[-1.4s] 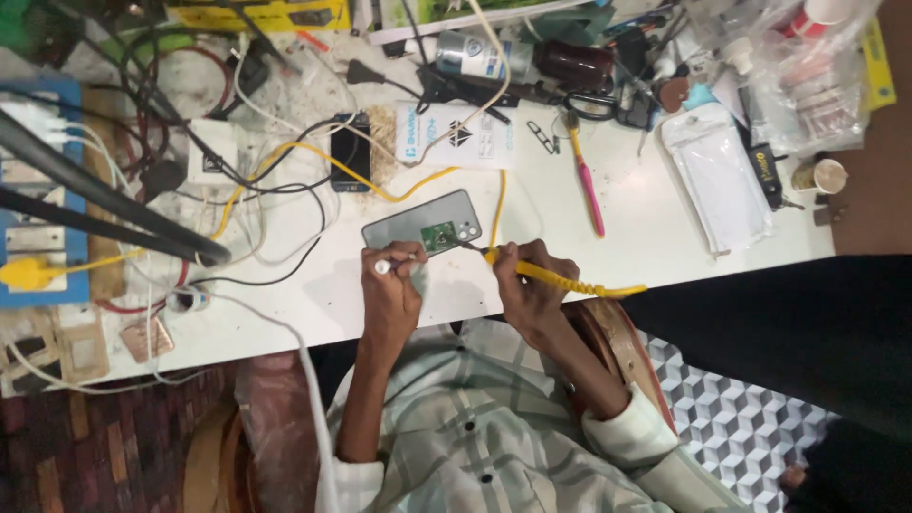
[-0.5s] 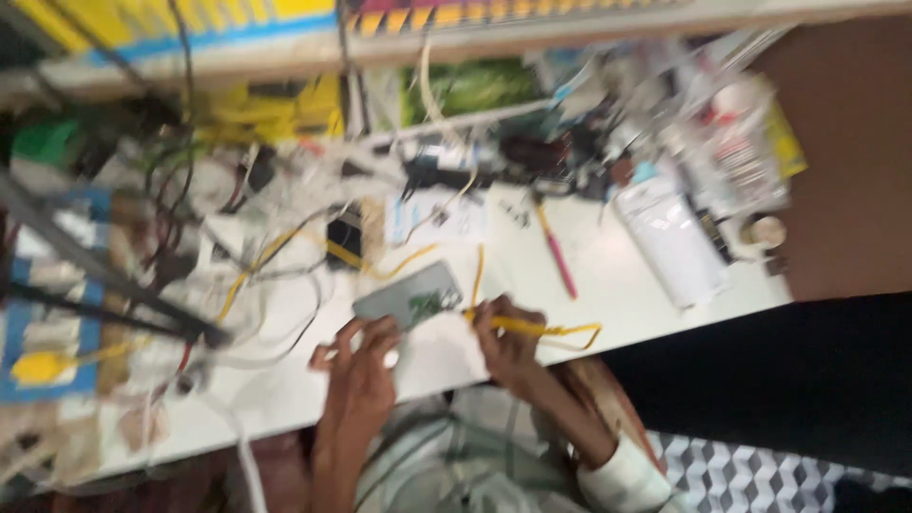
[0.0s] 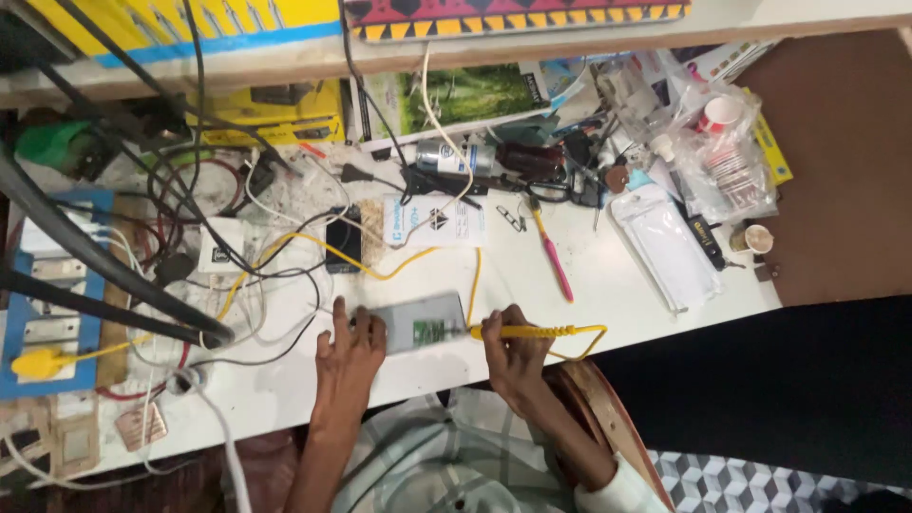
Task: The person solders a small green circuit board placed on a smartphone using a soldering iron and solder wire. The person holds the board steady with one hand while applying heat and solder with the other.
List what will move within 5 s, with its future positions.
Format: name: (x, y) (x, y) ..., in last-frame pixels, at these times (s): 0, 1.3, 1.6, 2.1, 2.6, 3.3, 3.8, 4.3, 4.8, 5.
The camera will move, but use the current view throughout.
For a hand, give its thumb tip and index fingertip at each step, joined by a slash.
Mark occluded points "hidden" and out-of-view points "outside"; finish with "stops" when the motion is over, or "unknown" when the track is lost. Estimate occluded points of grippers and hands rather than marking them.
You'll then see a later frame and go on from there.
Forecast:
yellow soldering iron: (510, 332) (513, 336) (514, 332) (517, 329) (518, 339) (544, 332) stops
small screwdriver with white cap: (362, 325) (382, 345) (388, 349) (370, 335) (368, 320) (350, 331) (364, 334) (363, 335) (366, 343) (372, 343)
small green circuit board: (429, 331) (414, 323) (413, 322) (414, 320) (415, 326) (425, 332) stops
left hand: (360, 345)/(367, 322) (374, 331)/(378, 321) (397, 347)/(390, 326) (372, 338)/(367, 320) (370, 315)/(369, 302) (350, 331)/(345, 316) (362, 328)/(363, 323) (365, 336)/(363, 325) (363, 342)/(366, 334) (373, 345)/(374, 335)
right hand: (499, 317)/(505, 310) (500, 316)/(494, 317) (499, 316)/(493, 332) (509, 317)/(501, 334) (512, 321)/(500, 334) (550, 317)/(538, 328) (536, 315)/(527, 326) (533, 319)/(526, 331) (541, 318)/(529, 327) (546, 321)/(532, 330)

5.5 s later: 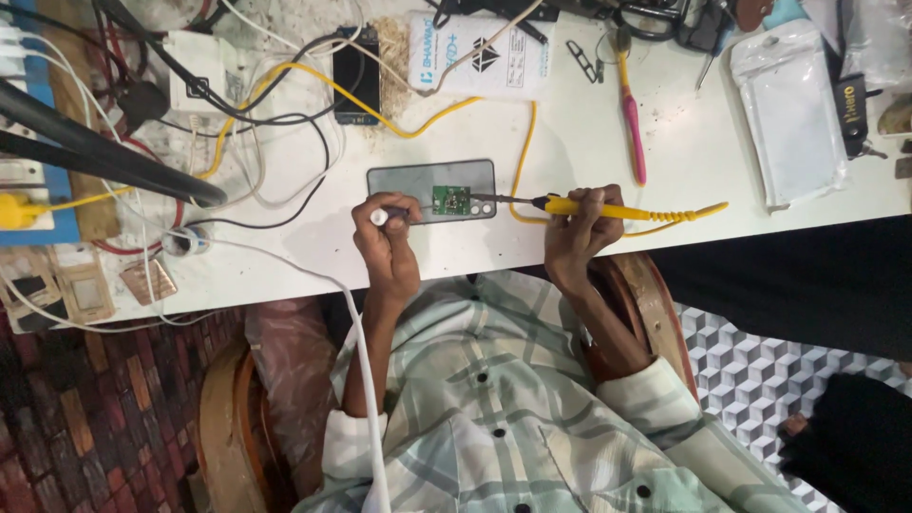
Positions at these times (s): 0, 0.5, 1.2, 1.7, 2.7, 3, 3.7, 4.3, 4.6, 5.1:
yellow soldering iron: (587, 208) (586, 212) (584, 214) (573, 220) (547, 238) (531, 216) (555, 176) (556, 199) (553, 220) (553, 216)
small screwdriver with white cap: (390, 215) (389, 225) (384, 224) (387, 223) (388, 221) (393, 218) (396, 225) (404, 223) (399, 233) (406, 248)
left hand: (397, 217)/(396, 199) (392, 224)/(391, 202) (392, 223)/(385, 196) (393, 224)/(387, 197) (396, 218)/(389, 188) (400, 217)/(394, 187) (407, 227)/(395, 196) (410, 226)/(402, 195) (408, 231)/(402, 207) (405, 246)/(400, 216)
right hand: (599, 192)/(578, 203) (603, 194)/(584, 204) (598, 199)/(579, 212) (575, 196)/(565, 215) (512, 216)/(502, 204) (506, 199)/(498, 184) (523, 165)/(524, 181) (523, 197)/(525, 197) (515, 214)/(518, 217) (529, 198)/(528, 212)

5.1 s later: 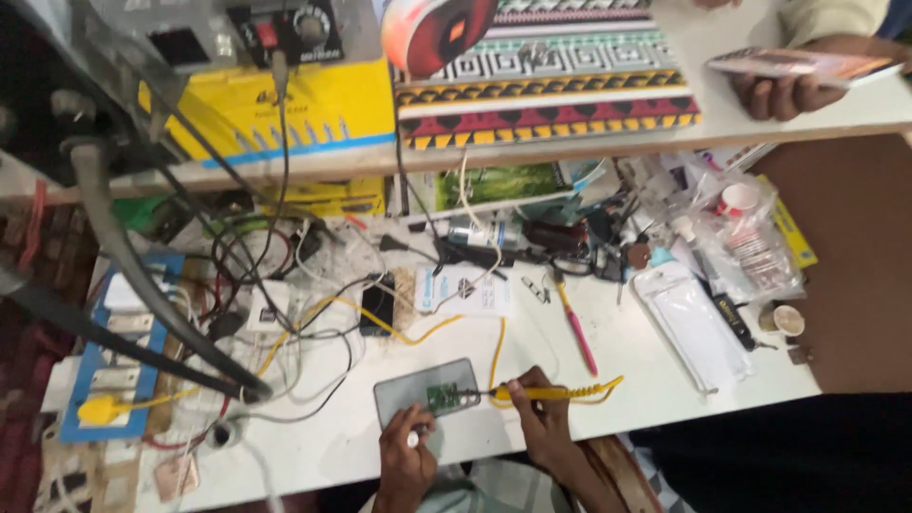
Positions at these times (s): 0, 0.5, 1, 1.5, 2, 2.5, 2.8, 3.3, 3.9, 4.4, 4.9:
yellow soldering iron: (533, 393) (522, 414) (534, 407) (535, 408) (536, 406) (538, 410) (534, 412) (536, 407) (535, 413) (535, 416) (529, 406)
small screwdriver with white cap: (419, 435) (403, 425) (400, 423) (398, 427) (412, 437) (406, 430) (404, 431) (403, 427) (398, 434) (397, 444) (408, 425)
left hand: (417, 434)/(415, 405) (408, 421)/(400, 393) (408, 421)/(397, 395) (404, 426)/(395, 406) (414, 426)/(413, 408) (410, 426)/(402, 408) (410, 428)/(401, 408) (410, 430)/(400, 410) (405, 429)/(394, 412) (399, 431)/(394, 415) (413, 422)/(404, 400)
right hand: (512, 380)/(514, 393) (492, 408)/(489, 405) (508, 393)/(512, 407) (512, 397)/(507, 396) (511, 386)/(513, 399) (512, 403)/(508, 390) (514, 416)/(503, 395) (518, 418)/(513, 394) (510, 398)/(511, 409) (512, 402)/(506, 386) (501, 395)/(502, 394)

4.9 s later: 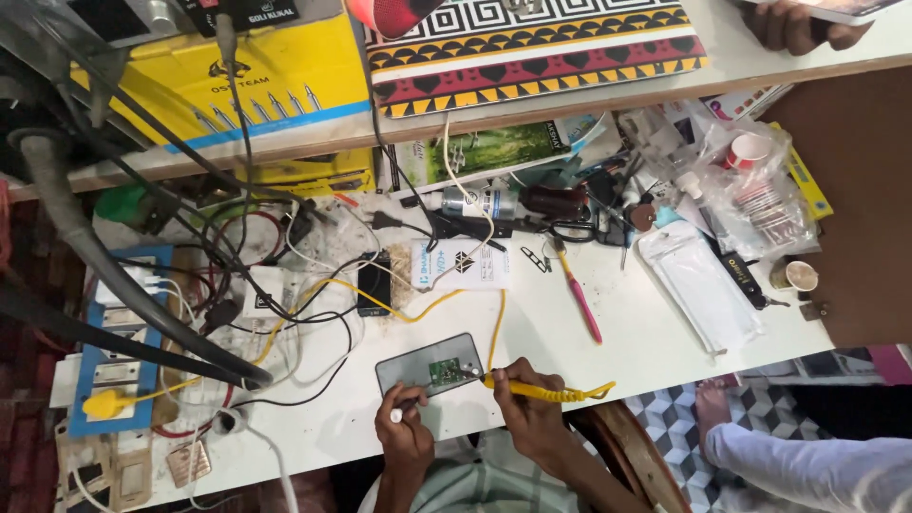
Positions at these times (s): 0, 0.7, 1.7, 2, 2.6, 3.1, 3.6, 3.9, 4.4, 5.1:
left hand: (408, 408)/(398, 386) (407, 409)/(395, 390) (412, 410)/(404, 390) (412, 407)/(406, 387) (411, 408)/(404, 386) (400, 405)/(394, 390) (409, 410)/(411, 397) (410, 403)/(419, 397) (407, 395)/(406, 382) (405, 398)/(396, 375)
right hand: (495, 379)/(496, 378) (499, 383)/(491, 372) (501, 396)/(497, 369) (502, 395)/(491, 371) (496, 394)/(488, 370) (499, 381)/(489, 359) (505, 397)/(493, 374) (504, 397)/(491, 375) (501, 400)/(488, 379) (496, 384)/(494, 367)

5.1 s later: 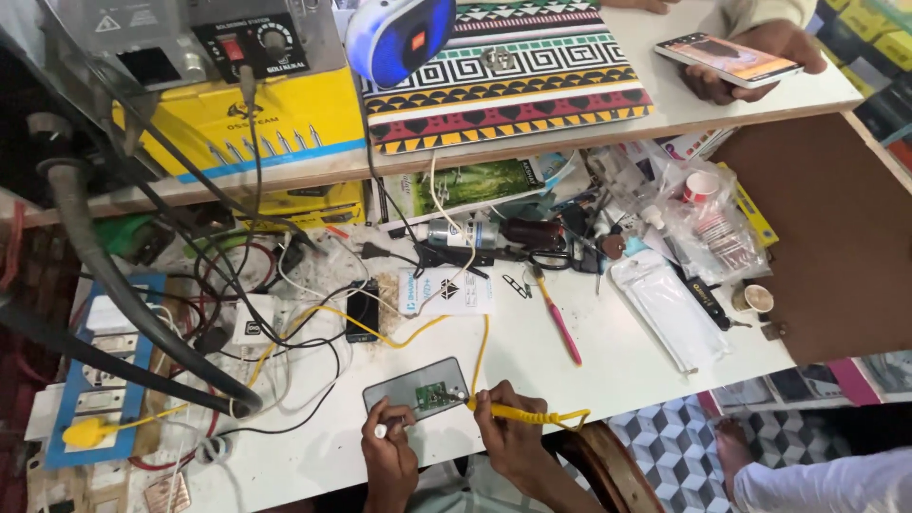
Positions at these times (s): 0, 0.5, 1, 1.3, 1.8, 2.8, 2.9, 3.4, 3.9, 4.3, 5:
yellow soldering iron: (506, 412) (509, 415) (512, 418) (504, 408) (534, 401) (557, 391) (555, 386) (554, 386) (552, 392) (535, 384) (513, 390)
small screwdriver with white cap: (388, 427) (394, 421) (405, 434) (398, 434) (402, 436) (403, 437) (404, 432) (406, 435) (405, 433) (411, 436) (428, 445)
left hand: (396, 421)/(387, 398) (401, 418)/(392, 396) (409, 427)/(403, 401) (406, 426)/(394, 399) (407, 425)/(395, 400) (409, 428)/(394, 406) (410, 427)/(394, 406) (414, 426)/(398, 406) (412, 428)/(395, 407) (418, 430)/(404, 405) (429, 431)/(426, 413)
right hand: (485, 403)/(483, 386) (486, 413)/(478, 391) (482, 409)/(476, 392) (481, 413)/(471, 389) (522, 377)/(521, 390) (556, 376)/(558, 383) (555, 376)/(557, 381) (555, 373)/(557, 378) (551, 381)/(555, 386) (526, 373)/(533, 379) (503, 385)/(490, 368)

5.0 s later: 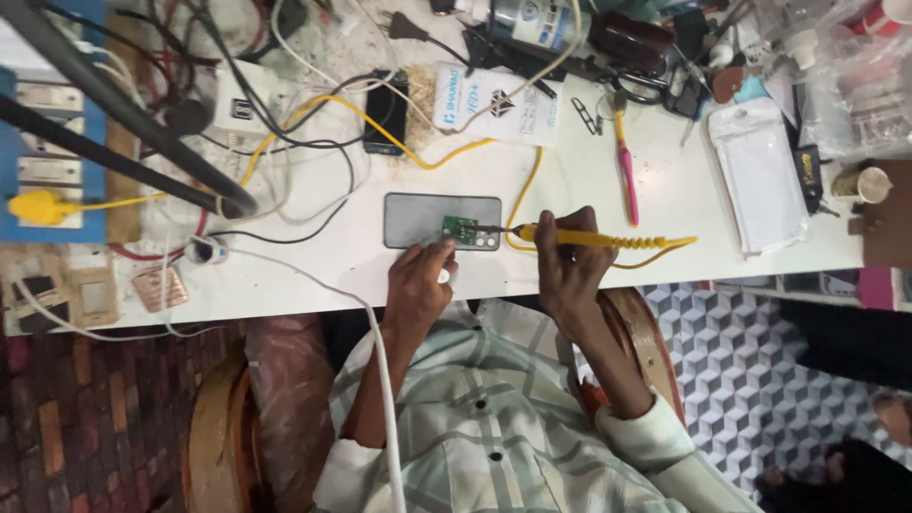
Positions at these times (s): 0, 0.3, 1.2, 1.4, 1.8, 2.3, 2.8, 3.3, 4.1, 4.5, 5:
yellow soldering iron: (564, 237) (549, 268) (557, 255) (558, 257) (546, 263) (546, 254) (543, 258) (550, 255) (566, 248) (587, 267) (580, 261)
small screwdriver with white cap: (445, 272) (446, 280) (395, 265) (400, 265) (391, 263) (401, 272) (394, 273) (400, 259) (411, 273) (413, 277) (399, 277)
left hand: (447, 258)/(449, 240) (439, 276)/(455, 246) (403, 262)/(396, 241) (406, 260)/(398, 241) (402, 263)/(396, 246) (412, 265)/(419, 252) (406, 265)/(406, 249) (410, 254)/(405, 234) (418, 271)/(410, 250) (419, 270)/(418, 250) (413, 267)/(407, 250)
right hand: (550, 228)/(546, 205) (535, 243)/(536, 233) (526, 244)/(527, 227) (530, 253)/(533, 231) (519, 257)/(518, 235) (533, 240)/(533, 225) (522, 252)/(522, 227) (529, 254)/(527, 229) (555, 231)/(550, 240) (597, 249)/(593, 256) (592, 250)/(583, 256)

